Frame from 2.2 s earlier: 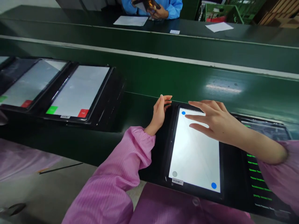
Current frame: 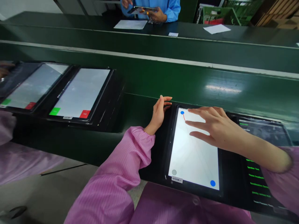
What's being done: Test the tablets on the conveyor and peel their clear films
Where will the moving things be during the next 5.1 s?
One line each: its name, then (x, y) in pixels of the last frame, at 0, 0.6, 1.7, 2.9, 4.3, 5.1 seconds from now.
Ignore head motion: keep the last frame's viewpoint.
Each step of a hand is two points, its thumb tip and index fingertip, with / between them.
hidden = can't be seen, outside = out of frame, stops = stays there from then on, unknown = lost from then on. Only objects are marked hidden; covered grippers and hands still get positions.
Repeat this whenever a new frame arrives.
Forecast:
left hand: (160, 92)/(171, 99) (160, 93)/(170, 99) (162, 93)/(170, 99) (162, 93)/(172, 99) (165, 95)/(173, 101) (174, 105)/(177, 105)
right hand: (192, 130)/(186, 125) (218, 183)/(209, 171) (217, 130)/(212, 123) (203, 154)/(196, 145) (220, 168)/(215, 172) (213, 136)/(202, 129)

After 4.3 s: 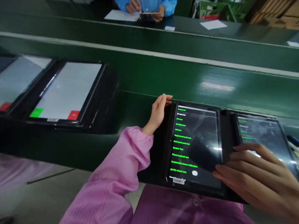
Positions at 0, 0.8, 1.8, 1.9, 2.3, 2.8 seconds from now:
left hand: (164, 92)/(172, 98) (174, 103)/(176, 103) (174, 107)/(177, 105) stops
right hand: (225, 168)/(221, 172) (216, 134)/(203, 127) unknown

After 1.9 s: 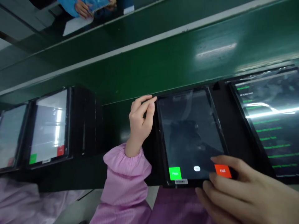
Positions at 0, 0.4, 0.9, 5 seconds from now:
left hand: (151, 104)/(158, 99) (151, 106)/(158, 99) (152, 106)/(158, 99) (182, 190)/(172, 155)
right hand: (218, 210)/(200, 209) (202, 200)/(198, 201) (249, 190)/(229, 190) outside

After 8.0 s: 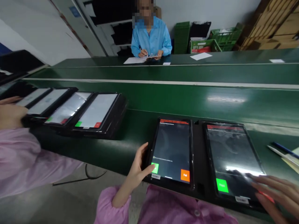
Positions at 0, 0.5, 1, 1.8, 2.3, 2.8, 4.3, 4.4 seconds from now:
black tray holding two tablets: (199, 156) (199, 156) (199, 156) (199, 156) (199, 156) (204, 154) (200, 144) (201, 138)
left hand: (154, 163)/(147, 145) (152, 162)/(146, 145) (166, 128)/(168, 125) (165, 126)/(167, 124) unknown

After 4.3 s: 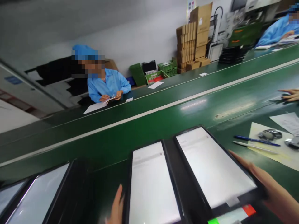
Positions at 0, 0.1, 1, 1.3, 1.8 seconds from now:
black tray holding two tablets: (185, 179) (183, 170) (172, 120) stops
clear protective screen film: hidden (218, 191) (218, 191) (218, 191) (192, 141)

